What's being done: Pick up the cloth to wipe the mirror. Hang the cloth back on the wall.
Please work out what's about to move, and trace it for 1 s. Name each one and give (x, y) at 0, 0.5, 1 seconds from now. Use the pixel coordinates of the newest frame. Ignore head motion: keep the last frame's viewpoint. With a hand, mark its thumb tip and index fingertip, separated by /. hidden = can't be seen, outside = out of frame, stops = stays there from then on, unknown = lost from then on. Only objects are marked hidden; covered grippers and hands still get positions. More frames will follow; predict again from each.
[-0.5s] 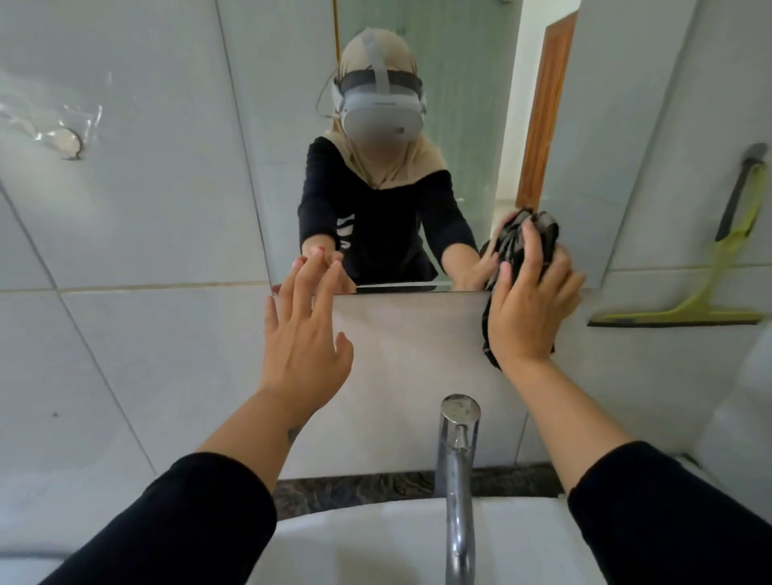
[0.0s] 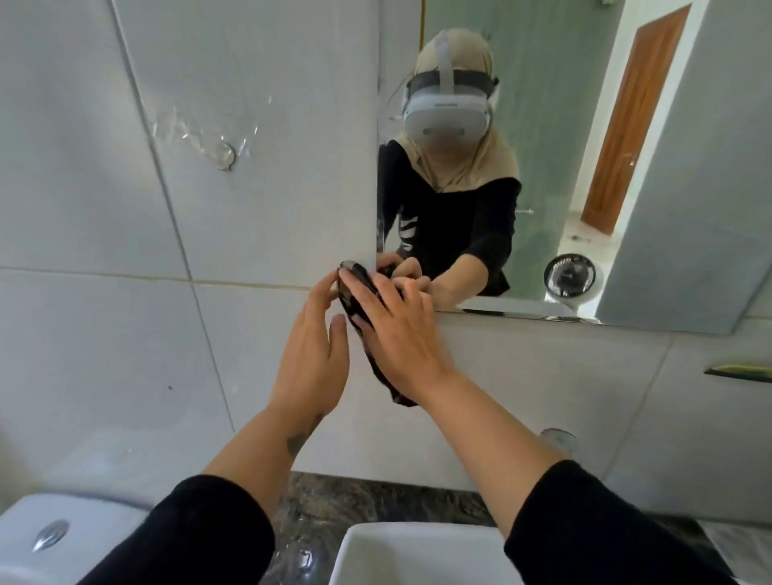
black patterned cloth: (373, 328) (236, 205) (235, 255)
left hand: (339, 313)/(341, 267) (195, 175)/(199, 121) (222, 228)/(214, 189)
right hand: (356, 308)/(349, 263) (229, 168)/(223, 126) (225, 205)/(230, 173)

